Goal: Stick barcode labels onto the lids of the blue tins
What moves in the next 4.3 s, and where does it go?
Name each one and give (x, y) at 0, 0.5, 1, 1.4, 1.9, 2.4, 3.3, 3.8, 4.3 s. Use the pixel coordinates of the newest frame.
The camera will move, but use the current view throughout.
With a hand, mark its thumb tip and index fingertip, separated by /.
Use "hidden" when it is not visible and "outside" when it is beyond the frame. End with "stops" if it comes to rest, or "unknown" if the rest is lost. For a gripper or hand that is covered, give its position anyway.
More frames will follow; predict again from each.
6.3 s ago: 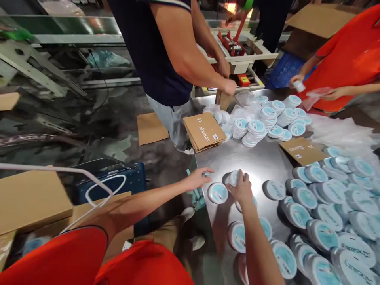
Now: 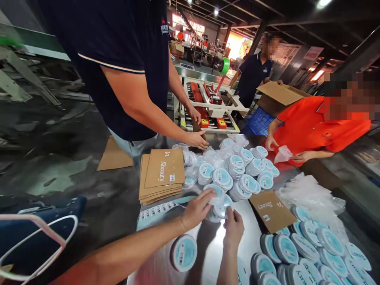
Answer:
barcode label strip: (158, 211) (186, 210) (210, 208) (157, 226) (205, 231) (208, 243) outside outside outside
round blue and white tin: (214, 194) (218, 206) (232, 198) (232, 198) hidden hidden hidden hidden hidden
round blue and white tin: (215, 212) (214, 216) (229, 206) (229, 206) hidden hidden hidden hidden hidden
round blue and white tin: (184, 253) (184, 253) (184, 253) (188, 251) (234, 197) stops
round blue and white tin: (242, 275) (242, 275) (242, 275) (242, 275) (242, 275) (241, 278) outside outside outside
left hand: (207, 205)/(215, 197) (207, 197)/(206, 200) (218, 217)/(215, 206) (177, 274)/(193, 235) (209, 235)/(213, 231) (234, 284)/(238, 260) outside unknown

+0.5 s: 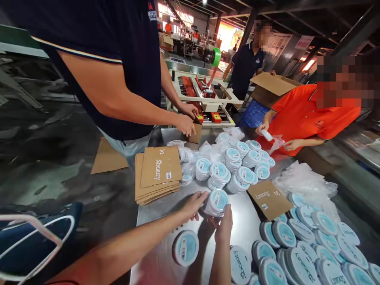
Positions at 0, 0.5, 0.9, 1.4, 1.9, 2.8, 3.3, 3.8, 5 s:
barcode label strip: (186, 206) (210, 202) (158, 224) (207, 225) (211, 236) outside outside outside outside
round blue and white tin: (218, 199) (232, 191) (232, 191) hidden hidden hidden hidden hidden hidden
round blue and white tin: (215, 210) (229, 198) (229, 198) hidden hidden hidden hidden hidden hidden
round blue and white tin: (186, 247) (186, 247) (191, 246) (233, 190) stops
round blue and white tin: (239, 264) (239, 264) (239, 264) (239, 264) (244, 266) outside outside stops
left hand: (207, 192)/(206, 195) (218, 211)/(215, 200) (181, 269)/(195, 230) (211, 228)/(215, 224) (238, 272)/(240, 249) outside unknown

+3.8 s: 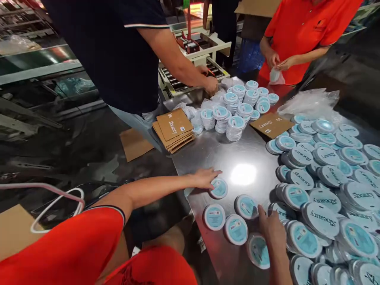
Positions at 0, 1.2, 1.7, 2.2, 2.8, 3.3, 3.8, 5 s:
barcode label strip: (189, 191) (190, 197) hidden hidden (192, 228) (205, 227) (222, 239) (243, 203)
round blue and white tin: (214, 217) (214, 217) (215, 217) (213, 214) (211, 210) stops
round blue and white tin: (236, 230) (236, 230) (232, 234) (228, 241) (231, 233) hidden hidden (228, 233)
round blue and white tin: (218, 188) (224, 193) stops
round blue and white tin: (259, 251) (259, 251) (259, 251) (259, 251) (256, 246) (247, 259) stops
round blue and white tin: hidden hidden hidden hidden (303, 240) (304, 239) (291, 244) (276, 255)
round blue and white tin: hidden hidden hidden hidden hidden hidden (313, 282) outside
left hand: (214, 191)/(218, 175) (218, 207)/(219, 184) (214, 230)/(214, 203) unknown

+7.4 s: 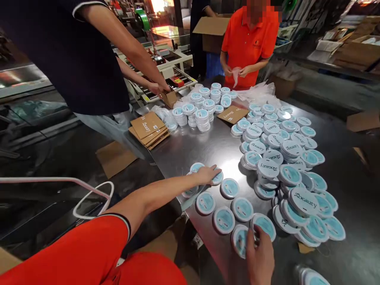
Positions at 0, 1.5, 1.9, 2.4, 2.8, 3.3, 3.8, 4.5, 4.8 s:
barcode label strip: (190, 200) (175, 185) (209, 232) (219, 266) (220, 269) (220, 263) (219, 264) (216, 241) (206, 224)
round blue and white tin: (313, 279) (313, 279) (299, 281) (270, 271) stops
round blue and white tin: hidden hidden hidden (301, 231) (301, 254) (314, 280) (294, 256) (296, 262) (288, 267)
left hand: (211, 186)/(221, 170) (189, 174)/(192, 165) (216, 237)/(222, 235) (233, 272)/(237, 271) (232, 271)/(241, 265) (215, 270)/(231, 262) (218, 274)/(223, 273) (227, 252)/(223, 248) unknown
right hand: (251, 230)/(252, 227) (253, 228)/(262, 220) (284, 282)/(297, 278) (291, 219)/(297, 224) (310, 264)/(311, 268) outside/(326, 284) (301, 263)/(313, 261) (289, 250)/(293, 243) (212, 226)/(212, 219)

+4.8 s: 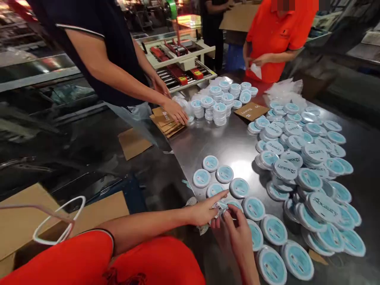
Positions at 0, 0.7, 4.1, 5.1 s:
barcode label strip: (217, 209) (177, 182) (187, 194) (191, 191)
right hand: (223, 211)/(223, 206) (180, 177)/(182, 177) (190, 191)/(193, 198) (201, 178)/(204, 185)

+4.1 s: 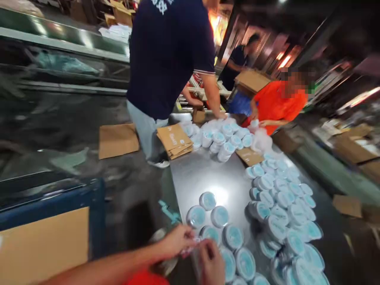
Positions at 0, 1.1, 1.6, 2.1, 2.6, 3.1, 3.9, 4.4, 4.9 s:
barcode label strip: (191, 244) (185, 233) (170, 215) (169, 218) (171, 221) (188, 224) (190, 216) (177, 213) (178, 211)
left hand: (198, 246)/(189, 245) (187, 237)/(187, 240) (186, 235)/(185, 237) (186, 236)/(187, 237) (184, 239)/(190, 239) (195, 220)/(190, 224) (197, 221)/(194, 221) (202, 216)/(203, 217) (202, 215)/(204, 214)
right hand: (200, 243)/(197, 251) (199, 219)/(200, 228) (198, 219)/(200, 228) (197, 218)/(200, 228) (198, 220)/(200, 226) (196, 215)/(195, 220) (211, 202)/(211, 209) (208, 200)/(210, 207) (209, 201)/(215, 204)

